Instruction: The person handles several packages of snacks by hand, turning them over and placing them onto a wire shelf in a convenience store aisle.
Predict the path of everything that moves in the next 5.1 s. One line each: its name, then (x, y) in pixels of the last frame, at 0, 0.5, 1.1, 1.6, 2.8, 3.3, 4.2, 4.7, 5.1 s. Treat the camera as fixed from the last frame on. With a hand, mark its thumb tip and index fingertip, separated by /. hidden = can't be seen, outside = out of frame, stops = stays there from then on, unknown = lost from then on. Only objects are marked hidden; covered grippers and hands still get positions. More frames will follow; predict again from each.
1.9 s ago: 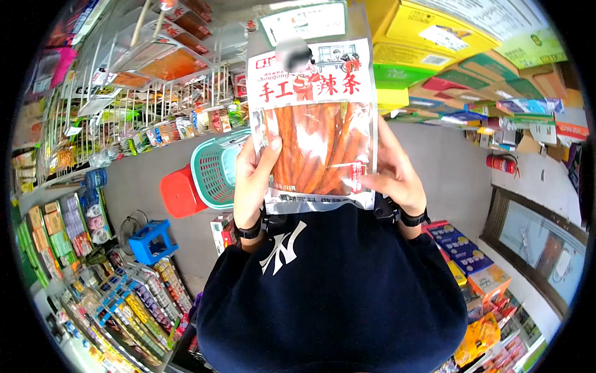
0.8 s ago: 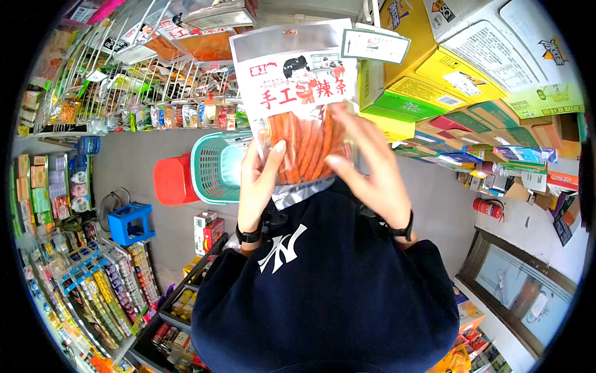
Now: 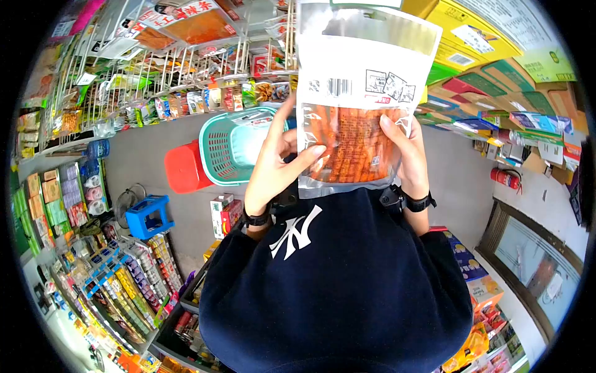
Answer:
clear and white bag of spicy strips: (359, 105) (363, 105) (368, 102) (361, 116) (379, 134) (381, 139) (398, 134) (392, 134) (394, 126)
left hand: (321, 147)/(300, 98) (336, 142)/(334, 116) (343, 147)/(326, 102) (337, 169)/(313, 108) (352, 183)/(337, 119) (204, 285)/(79, 94) (341, 142)/(255, 11) (350, 173)/(349, 143) (355, 158)/(355, 134)
right hand: (385, 118)/(382, 100) (393, 123)/(392, 106) (386, 151)/(401, 112) (376, 185)/(398, 124) (404, 161)/(421, 128) (405, 159)/(423, 129) (415, 162)/(434, 131) (411, 161)/(432, 128) (410, 152)/(428, 125)

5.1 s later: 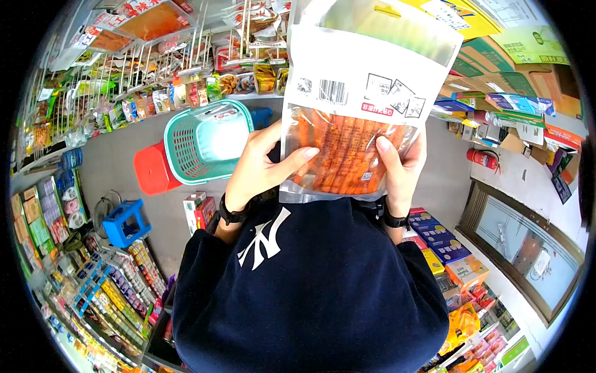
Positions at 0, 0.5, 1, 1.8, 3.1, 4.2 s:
clear and white bag of spicy strips: (356, 110) (346, 101) (340, 93) (348, 93) (327, 85) (341, 87)
left hand: (312, 149)/(311, 122) (307, 133)/(300, 96) (291, 110)/(286, 87) (141, 18)/(99, 8) (278, 115)/(274, 117) (318, 149)/(328, 124)
right hand: (376, 138)/(396, 107) (373, 129)/(393, 95) unknown

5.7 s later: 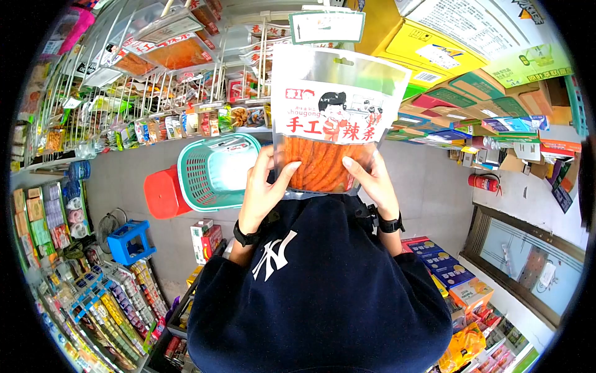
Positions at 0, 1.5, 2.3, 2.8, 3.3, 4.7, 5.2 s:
clear and white bag of spicy strips: (331, 131) (307, 83) (306, 64) (310, 67) (312, 73) (314, 2) outside
left hand: (294, 162)/(284, 146) (283, 133)/(269, 117) (280, 120)/(266, 104) (281, 118)/(265, 102) (284, 133)/(274, 123) (279, 51)/(278, 44) (276, 26)/(275, 23)
right hand: (346, 159)/(347, 135) (340, 121)/(341, 108) (337, 104)/(338, 83) (335, 111)/(340, 89) (324, 134)/(331, 115) (326, 49)/(327, 42) (329, 26)/(326, 20)

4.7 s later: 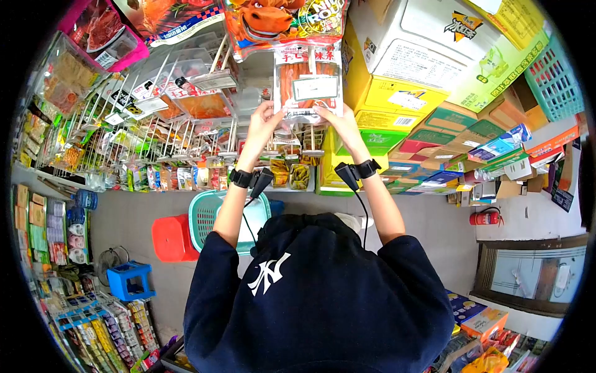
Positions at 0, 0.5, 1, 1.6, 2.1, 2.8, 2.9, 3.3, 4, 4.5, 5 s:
clear and white bag of spicy strips: (308, 71) (309, 60) (310, 59) (309, 59) (307, 61) (304, 62) (303, 63) (300, 58) stops
left hand: (286, 109)/(285, 103) (283, 89)/(283, 87) (287, 91)/(287, 84) (291, 84)/(288, 82) (292, 77)/(290, 78) (294, 71)/(287, 75) (293, 73)/(284, 76) (292, 79)/(284, 78) (280, 136)/(283, 127) (269, 213)/(266, 206) (274, 271)/(268, 264)
right hand: (319, 106)/(321, 101) (322, 88)/(320, 84) (325, 89)/(320, 89) (324, 85)/(325, 87) (324, 74)/(326, 78) (323, 66)/(321, 65) (323, 65)/(320, 65) (322, 72)/(314, 72) (327, 139)/(324, 132) (352, 208)/(352, 202) (318, 240)/(316, 233)

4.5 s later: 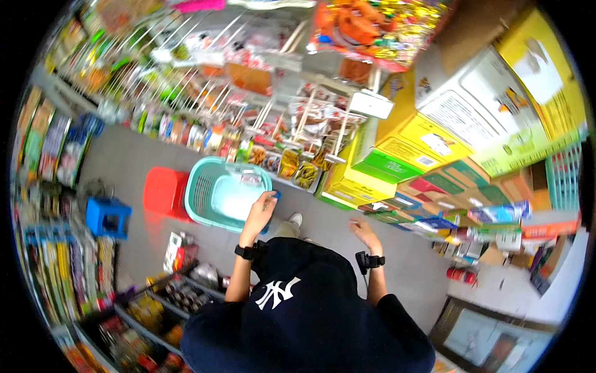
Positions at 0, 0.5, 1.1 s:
left hand: (275, 200)/(275, 192) (261, 255)/(257, 247) (217, 255)/(215, 250)
right hand: (350, 222)/(351, 216) (308, 240)/(309, 233) (285, 218)/(284, 211)

